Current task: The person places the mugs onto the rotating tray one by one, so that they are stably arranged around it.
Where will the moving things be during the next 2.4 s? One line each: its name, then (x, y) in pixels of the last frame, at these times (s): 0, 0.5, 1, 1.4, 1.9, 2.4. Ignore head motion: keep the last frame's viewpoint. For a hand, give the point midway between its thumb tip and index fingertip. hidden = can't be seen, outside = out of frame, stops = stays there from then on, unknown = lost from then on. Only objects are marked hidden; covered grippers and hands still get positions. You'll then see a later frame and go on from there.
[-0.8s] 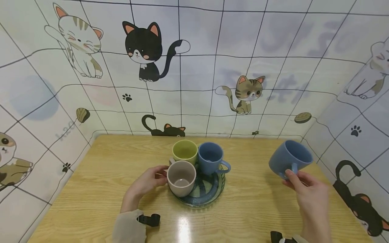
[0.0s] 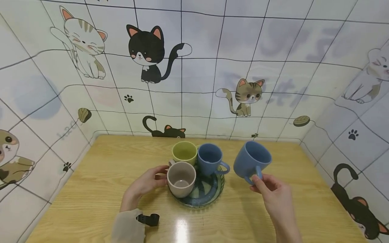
large blue mug: (252, 161) (241, 165) (225, 169) (220, 172) (217, 174) hidden
right hand: (255, 177) (241, 184) (225, 189) (218, 191) (212, 194) unknown

